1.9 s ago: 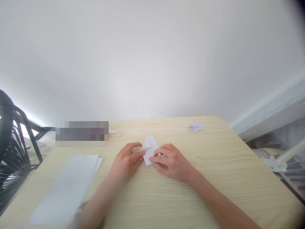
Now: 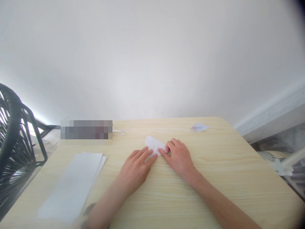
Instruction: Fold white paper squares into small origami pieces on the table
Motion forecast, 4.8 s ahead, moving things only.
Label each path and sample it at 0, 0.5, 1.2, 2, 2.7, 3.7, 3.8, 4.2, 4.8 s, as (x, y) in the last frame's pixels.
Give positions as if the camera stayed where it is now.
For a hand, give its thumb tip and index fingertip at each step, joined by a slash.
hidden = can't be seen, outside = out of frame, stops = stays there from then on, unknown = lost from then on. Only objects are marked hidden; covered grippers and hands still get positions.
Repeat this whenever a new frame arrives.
white paper, partly folded origami piece: (154, 146) (155, 146) (156, 146) (157, 146) (157, 147) (155, 153) stops
left hand: (149, 162)/(158, 156) (148, 163)/(159, 156) (149, 165)/(157, 158) (150, 166)/(158, 161) (149, 167)/(159, 162) (150, 157)/(150, 144) (150, 157)/(151, 144) (150, 157)/(152, 148) (150, 158)/(152, 153)
right hand: (161, 149)/(167, 153) (161, 152)/(166, 152) (165, 153)/(168, 151) (171, 150)/(170, 149) (173, 149)/(170, 146) (160, 156)/(159, 142) (161, 156)/(159, 143) (160, 156)/(158, 146) (161, 157)/(156, 151)

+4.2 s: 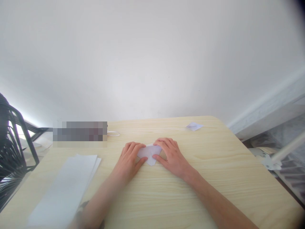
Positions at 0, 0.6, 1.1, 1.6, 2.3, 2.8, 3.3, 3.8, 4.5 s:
white paper, partly folded origami piece: (151, 153) (151, 155) (150, 155) (150, 154) (149, 156) (149, 157) (153, 160) (149, 158) (148, 162)
left hand: (145, 157)/(147, 148) (145, 158)/(147, 153) (145, 158)/(145, 160) (143, 155)/(142, 153) (146, 153)/(141, 150) (148, 157)/(142, 148) (146, 162)/(147, 145) (148, 157)/(147, 152) (147, 157)/(147, 153)
right hand: (155, 155)/(153, 146) (156, 157)/(152, 151) (158, 155)/(156, 157) (158, 153)/(158, 150) (155, 156)/(156, 142) (154, 156)/(154, 154) (159, 155)/(159, 149) (154, 157)/(153, 151) (165, 162)/(155, 144)

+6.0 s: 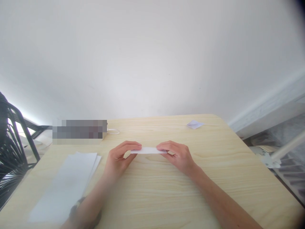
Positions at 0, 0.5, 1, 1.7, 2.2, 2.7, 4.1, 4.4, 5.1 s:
left hand: (138, 153)/(142, 151) (141, 158)/(148, 151) (143, 153)/(145, 156) (137, 154)/(140, 154) (140, 152)/(143, 151) (140, 149)/(142, 151) (138, 151)/(138, 150) (135, 153)/(150, 149) (137, 156)/(146, 153)
right hand: (163, 152)/(158, 151) (163, 154)/(158, 153) (157, 151)/(154, 152) (157, 155)/(155, 154) (158, 147)/(155, 148) (158, 146)/(153, 144) (157, 145)/(156, 146) stops

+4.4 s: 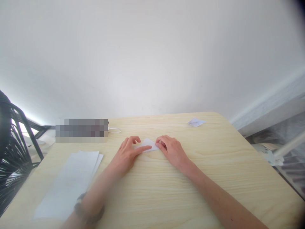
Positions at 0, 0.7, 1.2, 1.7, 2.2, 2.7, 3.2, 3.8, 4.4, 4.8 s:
white paper, partly folded origami piece: (148, 145) (148, 145) (149, 144) (148, 150) (149, 149) (148, 152) (148, 154) (149, 150) (150, 149) (148, 151)
left hand: (136, 151)/(151, 147) (138, 154)/(147, 151) (140, 152)/(144, 147) (145, 155)/(147, 155) (140, 152)/(142, 154) (144, 154)/(146, 151) (147, 157)/(149, 158) (142, 154)/(143, 155) (141, 153)/(141, 155) (142, 158)/(140, 157)
right hand: (157, 143)/(157, 144) (158, 143)/(157, 145) (155, 149)/(151, 146) (154, 153)/(148, 154) (161, 148)/(156, 149) (157, 152)/(154, 152) (154, 156)/(152, 158) (161, 151)/(158, 146) (162, 148)/(160, 149) (159, 156)/(158, 156)

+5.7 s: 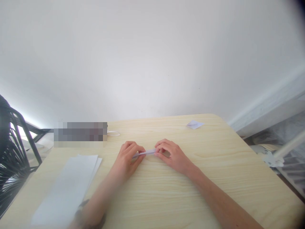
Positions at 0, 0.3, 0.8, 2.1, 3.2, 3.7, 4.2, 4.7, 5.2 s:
white paper, partly folded origami piece: (148, 153) (149, 152) (147, 151) (148, 150) (142, 164) (139, 170) (137, 173) stops
left hand: (143, 155)/(145, 155) (144, 155)/(146, 153) (143, 155)/(143, 151) (143, 155)/(146, 145) (147, 156)/(147, 157) (147, 156)/(150, 160) (146, 156)/(147, 162) (148, 159)/(149, 162) (148, 160)/(149, 163)
right hand: (158, 154)/(158, 154) (158, 152)/(157, 154) (159, 153)/(156, 151) (158, 150)/(156, 152) (155, 155)/(154, 149) (154, 158)/(150, 157) (155, 161)/(148, 160) (153, 160)/(153, 164) (155, 162)/(153, 166)

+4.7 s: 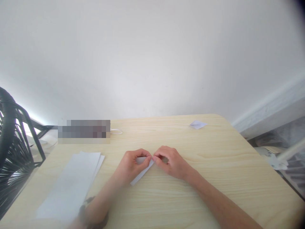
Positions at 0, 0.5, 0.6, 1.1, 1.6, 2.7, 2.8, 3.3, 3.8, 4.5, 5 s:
white paper, partly folded origami piece: (142, 170) (141, 171) (142, 171) (145, 153) (147, 153) (148, 152) (148, 153) (150, 154) (149, 157) (146, 157) (143, 170)
left hand: (151, 157)/(152, 161) (151, 158)/(152, 162) (151, 159)/(152, 162) (141, 147)/(148, 143) (145, 157)/(149, 150) (148, 153)/(150, 154) (147, 154)/(150, 155) (148, 158)/(154, 154) (150, 158)/(153, 158) (152, 155)/(152, 155) (151, 155)/(153, 160)
right hand: (156, 159)/(155, 163) (158, 161)/(156, 165) (158, 160)/(156, 167) (162, 150)/(161, 158) (165, 145)/(166, 157) (160, 154)/(154, 148) (159, 155)/(153, 149) (159, 154)/(155, 155) (157, 156)/(152, 157) (158, 154)/(155, 150) (158, 160)/(152, 160)

